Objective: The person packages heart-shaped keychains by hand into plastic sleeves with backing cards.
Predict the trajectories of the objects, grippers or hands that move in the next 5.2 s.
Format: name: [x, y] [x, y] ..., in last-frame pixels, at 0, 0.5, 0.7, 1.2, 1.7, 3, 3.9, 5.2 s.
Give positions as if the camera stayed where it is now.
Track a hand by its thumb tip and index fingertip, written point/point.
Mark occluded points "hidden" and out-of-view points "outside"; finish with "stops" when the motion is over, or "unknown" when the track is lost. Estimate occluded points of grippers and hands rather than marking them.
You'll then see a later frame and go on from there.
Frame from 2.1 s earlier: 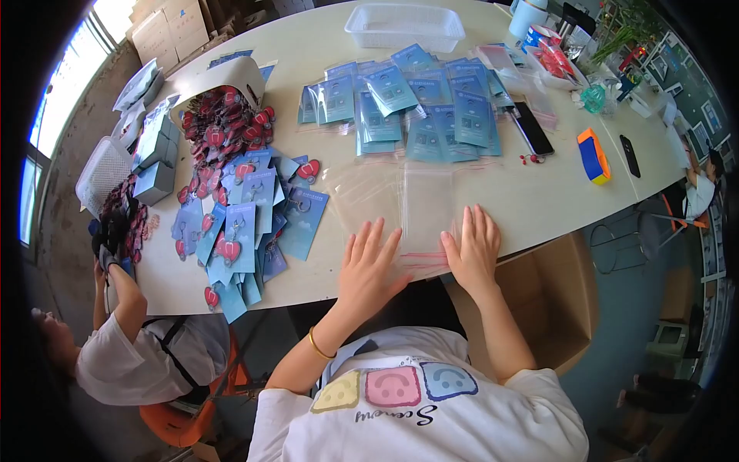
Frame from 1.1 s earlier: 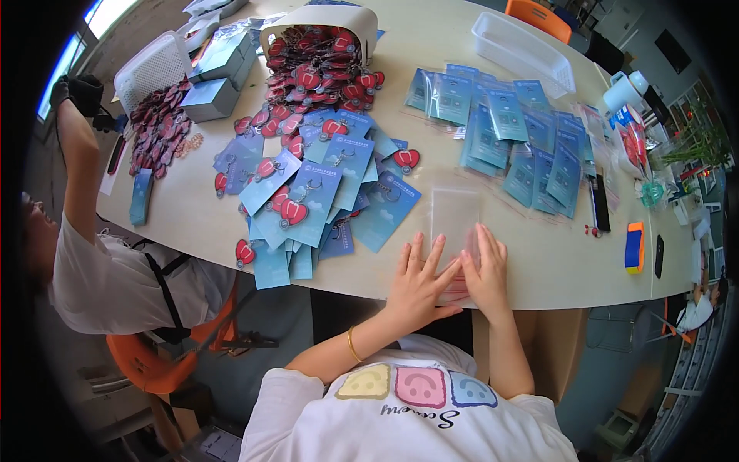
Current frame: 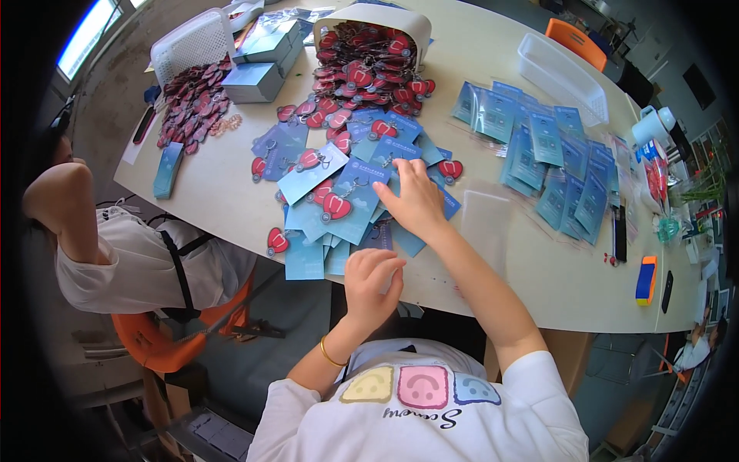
stack of clear plastic sleeves: [482, 240] [482, 240] [482, 240] [482, 240] [473, 239] [501, 244] stops
blue card with heart keychain: [390, 165] [400, 220] [438, 225] [473, 230] [510, 249] [466, 264] [469, 266] [591, 170]
clear plastic sleeve: hidden hidden hidden hidden [467, 235] [457, 190] [463, 248] [591, 170]
left hand: [397, 273]/[401, 263] [383, 241]/[345, 190] [442, 232]/[452, 224] [461, 230]/[473, 221] [457, 253]/[439, 238] [453, 216]/[455, 213] [455, 240]/[455, 233] [415, 209]/[403, 189]
right hand: [385, 182]/[401, 167] [442, 203]/[446, 196] [481, 218]/[502, 191] [486, 264]/[493, 252] [512, 266]/[513, 272] [478, 286]/[473, 277] [478, 290]/[467, 281] [586, 187]/[593, 179]

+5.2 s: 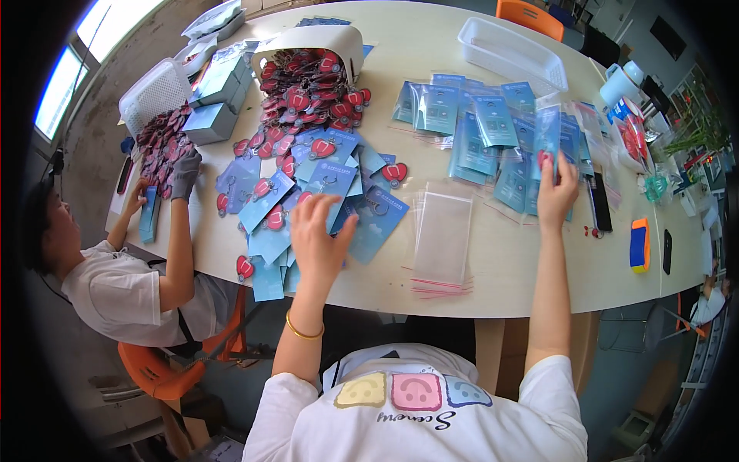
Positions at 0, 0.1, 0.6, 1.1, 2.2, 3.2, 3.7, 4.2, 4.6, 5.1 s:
blue card with heart keychain: [326, 191] [326, 191] [380, 204] [432, 211] [450, 233] [472, 234] [447, 260] [427, 259] [425, 272] [410, 249]
clear plastic sleeve: hidden hidden hidden hidden hidden [409, 238] [364, 202] [387, 211] [378, 202] [397, 224]
left hand: [359, 220]/[342, 203] [340, 212]/[311, 178] [390, 242]/[346, 192] [422, 235]/[428, 231] [431, 246]/[435, 241] [391, 233]/[389, 229] [382, 224]/[385, 224] [383, 219]/[386, 217] [390, 251]/[392, 244] [397, 233]/[404, 236]
right hand: [544, 162]/[552, 152] [540, 151]/[555, 136] [376, 223]/[372, 218] [440, 245]/[464, 221] [456, 255]/[462, 243] [475, 253]/[478, 254] [458, 285]/[461, 279] [436, 285]/[438, 276] [445, 293]/[439, 281] [428, 272]/[428, 260]

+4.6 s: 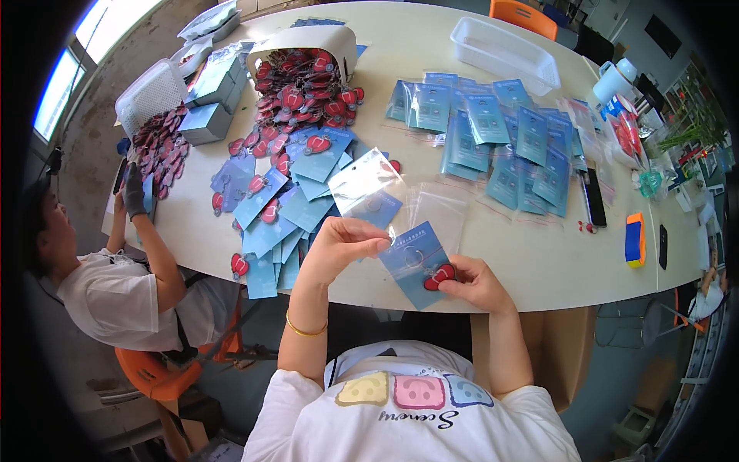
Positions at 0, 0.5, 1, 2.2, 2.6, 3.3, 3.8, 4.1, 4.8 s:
blue card with heart keychain: [419, 264] [404, 242] [388, 215] hidden hidden hidden hidden hidden hidden
blue card with heart keychain: [322, 152] [322, 152] [322, 152] [338, 179] [373, 180] [415, 204] [421, 220] [474, 223] [475, 225]
clear plastic sleeve: [372, 196] [391, 218] [390, 218] hidden hidden hidden hidden hidden hidden
left hand: [384, 244]/[387, 238] [391, 226]/[398, 229] [395, 239]/[404, 239] [357, 210]/[344, 195] [341, 209]/[321, 191] [403, 215]/[417, 213] [404, 217]/[421, 219] [415, 230]/[404, 217] [377, 218]/[379, 213]
right hand: [440, 287]/[434, 275] [423, 266]/[422, 254] [423, 259]/[422, 248] [384, 178]/[392, 168] [395, 176]/[398, 165] [405, 256]/[429, 220] [450, 248]/[451, 242] [474, 243]/[473, 246] [477, 243]/[475, 245]

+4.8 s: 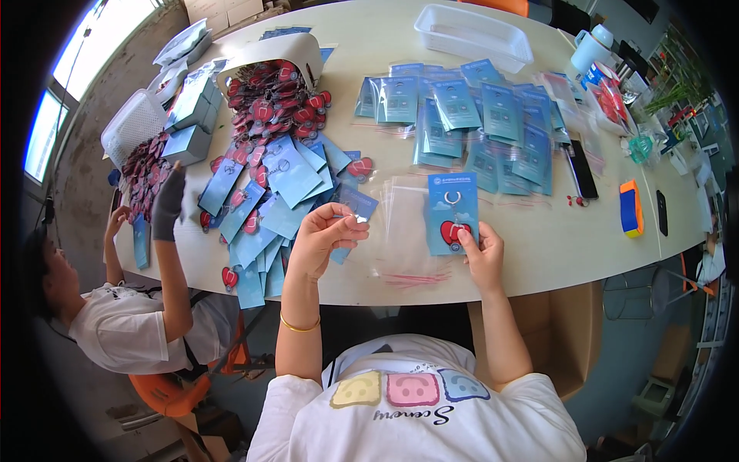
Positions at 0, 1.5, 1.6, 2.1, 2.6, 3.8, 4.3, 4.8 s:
blue card with heart keychain: [453, 214] [408, 236] [415, 234] [386, 248] [386, 252] [492, 137] [499, 119] [504, 103]
blue card with heart keychain: [290, 172] [290, 172] [290, 172] [290, 172] [290, 172] [290, 172] [325, 188] [332, 190]
clear plastic sleeve: [367, 219] [348, 199] [323, 185] [361, 217] [344, 196] [493, 142] [499, 122] [504, 103]
left hand: [351, 218]/[354, 213] [323, 195]/[329, 193] [319, 194]/[325, 192] [345, 209]/[345, 207] [362, 239]/[365, 223] [354, 211]/[348, 201] [346, 222]/[331, 192] [284, 220]/[256, 207]
right hand: [459, 231]/[457, 234] [414, 260]/[412, 252] [422, 256]/[421, 248] [404, 268]/[399, 260] [408, 265]/[402, 261] [498, 162]/[500, 155] [348, 180]/[358, 164] [369, 192]/[369, 184]

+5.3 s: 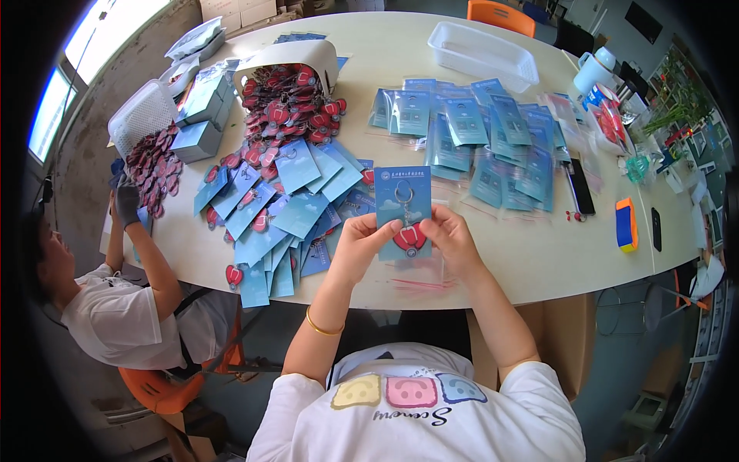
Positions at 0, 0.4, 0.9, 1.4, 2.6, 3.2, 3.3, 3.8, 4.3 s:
blue card with heart keychain: [403, 213] [414, 197] [425, 206] [456, 214] [402, 231] [390, 239] [389, 232] [383, 203] [517, 133]
clear plastic sleeve: hidden hidden hidden [405, 227] [349, 161] [386, 233] [389, 232] [387, 211] [518, 137]
left hand: [399, 224]/[405, 223] [403, 222]/[413, 225] [406, 217]/[404, 238] [409, 255]/[392, 250] [359, 203]/[359, 203] [384, 229]/[390, 225] [390, 226]/[395, 226] [404, 236]/[408, 235] [334, 215]/[321, 200]
right hand: [420, 224]/[415, 212] [417, 237]/[429, 212] [441, 226]/[444, 220] [461, 230]/[462, 235] [416, 259]/[415, 253] [415, 258]/[409, 251] [415, 253]/[410, 246] [417, 247]/[417, 234] [530, 157]/[535, 149]

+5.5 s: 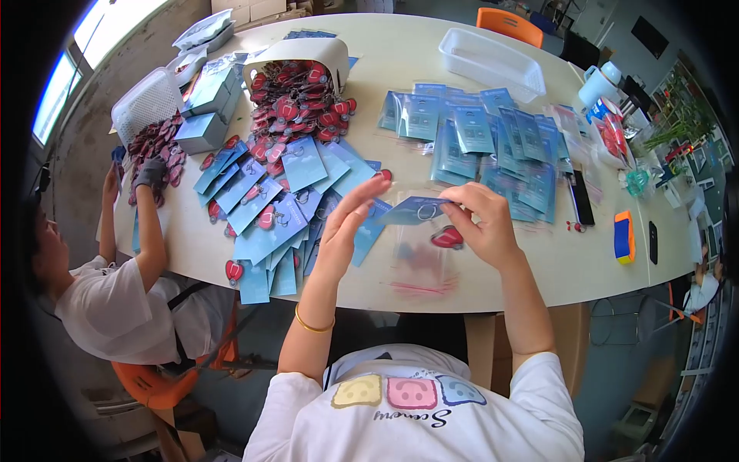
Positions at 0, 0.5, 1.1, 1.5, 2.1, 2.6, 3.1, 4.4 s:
blue card with heart keychain: [413, 211] [413, 200] [427, 215] [460, 217] [407, 257] [399, 248] [409, 239] [436, 212]
clear plastic sleeve: hidden hidden hidden [409, 227] [349, 180] [366, 186] [397, 209] [434, 217]
left hand: [355, 205]/[356, 175] [403, 220]/[416, 213] [403, 214]/[417, 216] [412, 250]/[395, 243] [347, 198]/[350, 198] [359, 198]/[365, 194] [391, 223]/[394, 219] [420, 261]/[414, 256]
right hand: [446, 205]/[445, 199] [414, 241]/[432, 212] [441, 232]/[442, 227] [464, 231]/[465, 232] [422, 276]/[420, 270] [417, 264]/[416, 256] [427, 255]/[423, 247] [461, 225]/[455, 221]

